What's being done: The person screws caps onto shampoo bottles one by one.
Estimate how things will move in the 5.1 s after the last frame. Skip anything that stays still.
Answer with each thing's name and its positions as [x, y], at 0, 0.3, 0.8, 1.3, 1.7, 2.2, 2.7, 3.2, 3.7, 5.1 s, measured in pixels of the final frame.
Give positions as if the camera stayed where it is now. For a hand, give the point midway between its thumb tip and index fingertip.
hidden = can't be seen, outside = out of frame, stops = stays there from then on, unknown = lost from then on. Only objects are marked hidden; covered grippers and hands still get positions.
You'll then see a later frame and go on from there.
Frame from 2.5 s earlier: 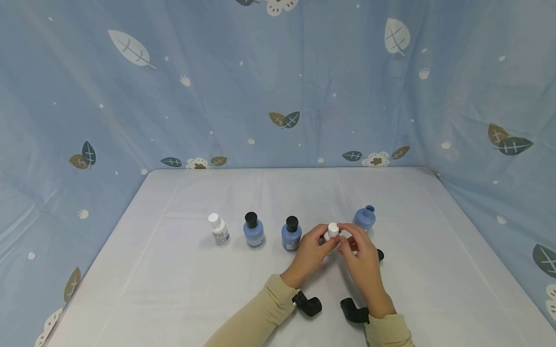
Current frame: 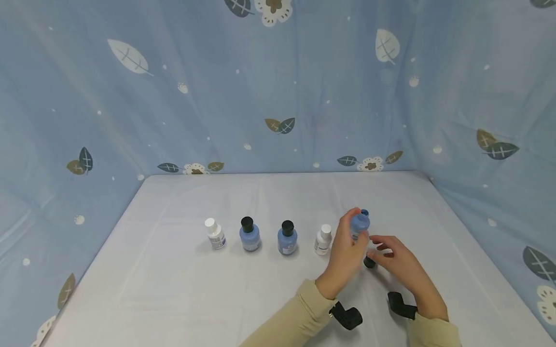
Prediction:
blue shampoo bottle: [359, 225] [359, 225] [359, 223] [359, 223] [359, 226] [360, 230] [359, 233] stops
black bottle cap: [370, 261] [370, 259] [368, 258] [383, 251] [393, 236] [396, 234] [391, 233] [381, 228] [376, 227] [367, 228]
left hand: [363, 220] [359, 221] [362, 219] [366, 220] [366, 224] [370, 226] [370, 230] [372, 235] stops
right hand: [369, 247] [367, 258] [367, 254] [380, 246] [394, 234] [398, 233] [395, 232] [385, 229] [383, 230] [374, 229]

